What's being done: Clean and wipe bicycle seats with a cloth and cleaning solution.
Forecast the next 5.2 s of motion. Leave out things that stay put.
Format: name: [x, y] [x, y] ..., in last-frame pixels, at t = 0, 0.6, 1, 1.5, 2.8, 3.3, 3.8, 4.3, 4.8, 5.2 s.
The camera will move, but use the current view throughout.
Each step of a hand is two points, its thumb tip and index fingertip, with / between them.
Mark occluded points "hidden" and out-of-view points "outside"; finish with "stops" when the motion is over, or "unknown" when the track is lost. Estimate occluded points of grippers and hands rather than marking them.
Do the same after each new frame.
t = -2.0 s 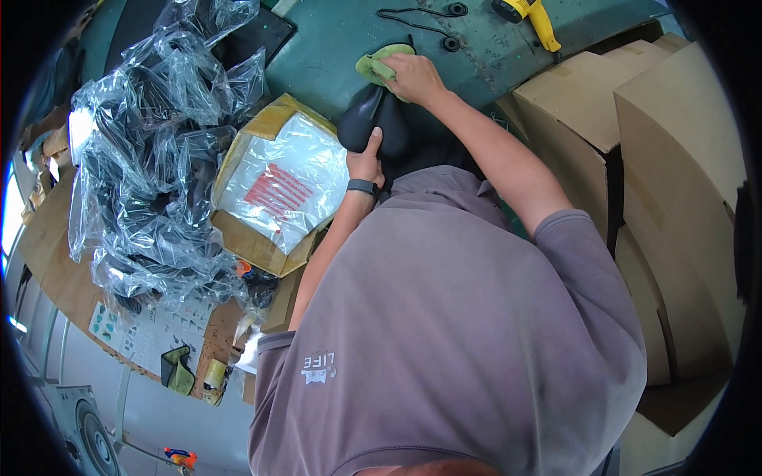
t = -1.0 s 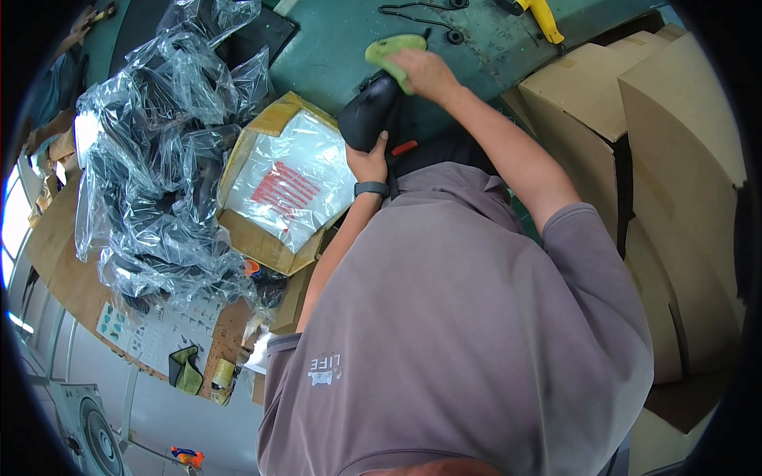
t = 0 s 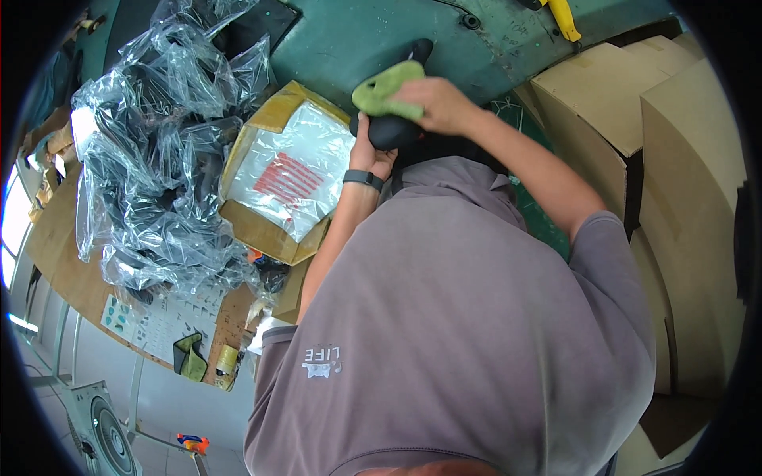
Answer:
black bicycle seat: [393, 118] [380, 96] [378, 98] [398, 105] [394, 103] [380, 117] [391, 108] [384, 116] stops
green microfiber cloth: [387, 92] [403, 50] [394, 70] [420, 58] [437, 54] [405, 94] [430, 81] [410, 92] [402, 85] [397, 96]
right hand: [409, 103]/[396, 92] [409, 73]/[400, 61] [415, 81]/[402, 70] [442, 69]/[426, 53] [460, 60]/[450, 43] [397, 126]/[395, 98] [442, 92]/[441, 70] [409, 119]/[407, 104] [402, 91]/[405, 83] [395, 105]/[398, 95]

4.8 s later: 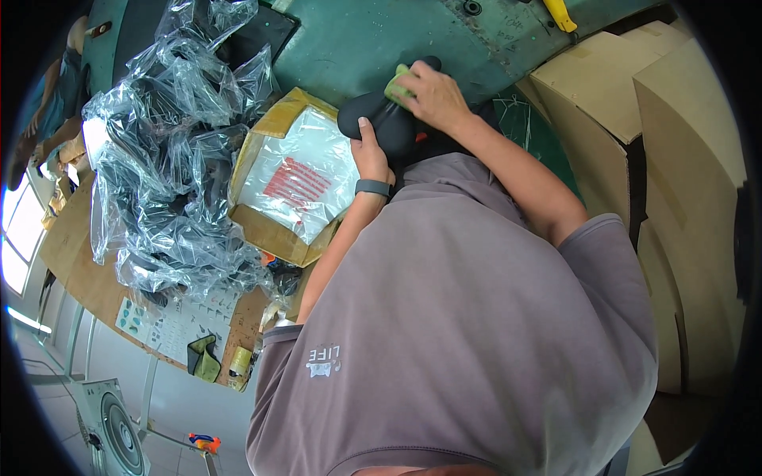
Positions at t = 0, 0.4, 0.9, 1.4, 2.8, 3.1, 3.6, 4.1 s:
black bicycle seat: [386, 115] [380, 116] [379, 113] [391, 104] [380, 119] [385, 112] [386, 106] [383, 99]
green microfiber cloth: [400, 86] [395, 97] [398, 97] [433, 69] [409, 74] [421, 60] [428, 35] [426, 38]
left hand: [362, 117]/[369, 113] [367, 115]/[366, 109] [368, 119]/[362, 112] [393, 133]/[370, 119] [375, 128]/[364, 121] [367, 125]/[361, 119] [356, 112]/[368, 113] [346, 103]/[361, 105]
right hand: [400, 92]/[403, 84] [393, 105]/[395, 95] [389, 107]/[391, 97] [420, 52]/[428, 49] [399, 101]/[402, 87] [414, 53]/[416, 46] [414, 55]/[416, 45] [414, 45]/[416, 37]

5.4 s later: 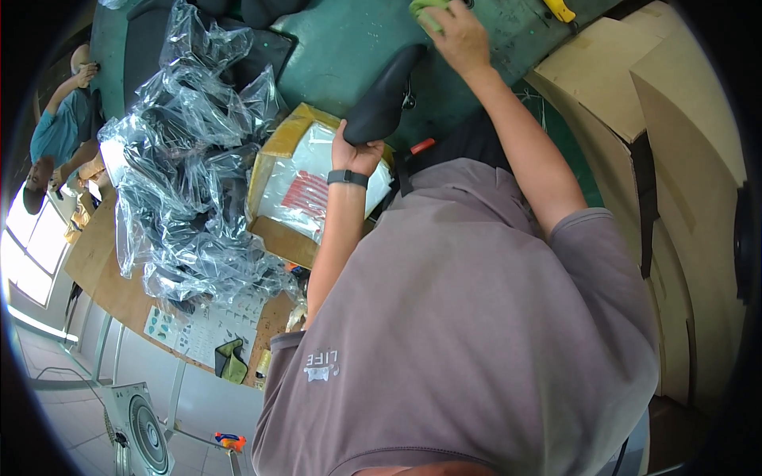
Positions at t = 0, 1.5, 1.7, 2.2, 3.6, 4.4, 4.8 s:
black bicycle seat: [382, 98] [294, 277] [294, 293] [317, 326] [296, 305] [318, 285] [304, 285]
green microfiber cloth: [431, 12] [366, 163] [342, 389] [282, 461] [276, 243] [299, 325] [298, 414]
left hand: [346, 119]/[358, 113] [318, 319]/[294, 269] [332, 333]/[300, 287] [371, 342]/[318, 329] [331, 326]/[299, 298] [368, 313]/[335, 310] [347, 332]/[316, 295]
right hand: [427, 30]/[426, 15] [444, 161]/[367, 111] [431, 440]/[390, 407] [303, 451]/[270, 456] [215, 220]/[189, 240] [285, 348]/[239, 315] [323, 421]/[284, 410]

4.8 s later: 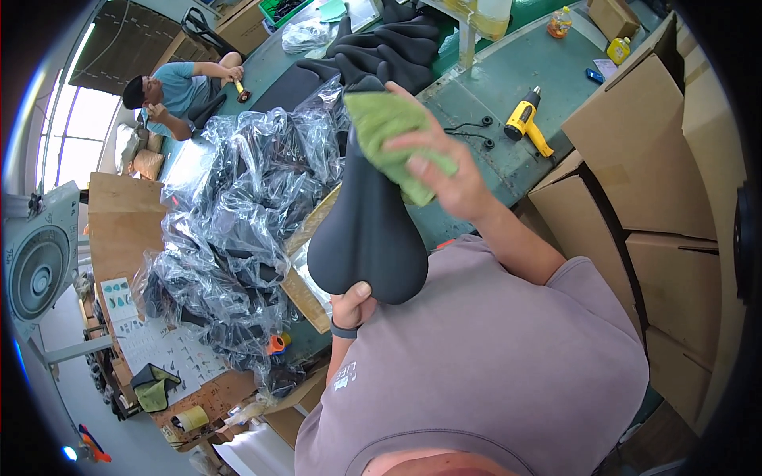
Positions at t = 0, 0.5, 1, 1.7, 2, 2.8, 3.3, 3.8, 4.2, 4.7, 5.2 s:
black bicycle seat: [368, 212] [416, 238] [379, 218] [378, 233] [379, 232] [366, 215] [360, 226] [370, 210] [372, 205] [395, 216] [377, 218]
green microfiber cloth: [396, 139] [417, 129] [504, 84] [393, 155] [388, 145] [359, 131] [341, 190] [400, 70] [440, 94] [431, 128] [454, 97]
left hand: [372, 288]/[360, 246] [401, 292]/[383, 253] [373, 294]/[359, 249] [392, 295]/[366, 250] [398, 292]/[375, 256] [397, 265]/[371, 240] [387, 257]/[364, 236] [388, 267]/[369, 245] [393, 264]/[381, 241] [380, 266]/[378, 252] [368, 302]/[358, 257]
right hand: [414, 145]/[392, 130] [442, 97]/[417, 92] [545, 71]/[512, 45] [392, 163]/[392, 133] [382, 182]/[377, 158] [347, 156]/[351, 144] [344, 199]/[342, 183] [386, 74]/[390, 67] [485, 51]/[435, 48] [408, 91]/[391, 91] [471, 47]/[433, 34]

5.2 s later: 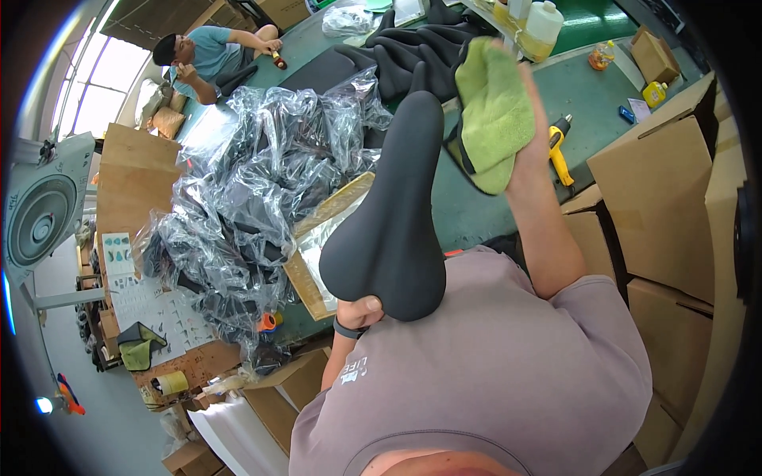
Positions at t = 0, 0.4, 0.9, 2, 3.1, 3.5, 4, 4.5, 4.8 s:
black bicycle seat: [393, 219] [387, 227] [383, 226] [392, 236] [385, 244] [367, 223] [364, 225] [372, 240] [373, 240]
green microfiber cloth: [493, 115] [443, 124] [439, 156] [430, 177] [407, 181] [463, 202] [371, 269] [370, 210] [367, 210]
left hand: [370, 300]/[368, 254] [367, 302]/[372, 256] [373, 309]/[363, 258] [378, 315]/[373, 267] [380, 311]/[372, 265] [333, 294]/[360, 263] [331, 296]/[356, 258] [325, 292]/[359, 262] [330, 278]/[360, 251]
right hand: [520, 69]/[483, 48] [417, 140]/[414, 110] [423, 150]/[422, 130] [420, 178]/[420, 165] [392, 197]/[396, 180] [462, 229]/[451, 204] [372, 289]/[364, 273] [370, 226]/[365, 205] [367, 210]/[356, 197]

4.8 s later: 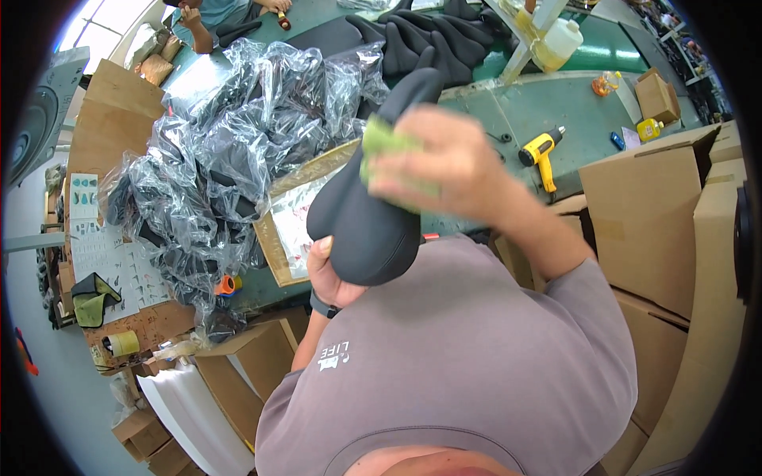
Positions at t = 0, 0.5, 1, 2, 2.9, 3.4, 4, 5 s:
black bicycle seat: [370, 200] [373, 189] [382, 182] [387, 195] [348, 196] [377, 197] [368, 238] [389, 246]
green microfiber cloth: [387, 157] [402, 114] [438, 87] [467, 64] [462, 64] [445, 105] [410, 157] [422, 147]
left hand: [317, 234]/[355, 209] [318, 229]/[352, 210] [325, 227]/[363, 200] [348, 255]/[359, 211] [308, 251]/[323, 222] [327, 256]/[354, 233] [358, 192]/[389, 190] [380, 190]/[404, 202]
right hand: [385, 158]/[380, 140] [398, 123]/[396, 111] [415, 108]/[413, 95] [458, 63]/[458, 56] [452, 61]/[458, 32] [434, 59]/[419, 56] [386, 123]/[385, 123] [403, 178]/[408, 165]

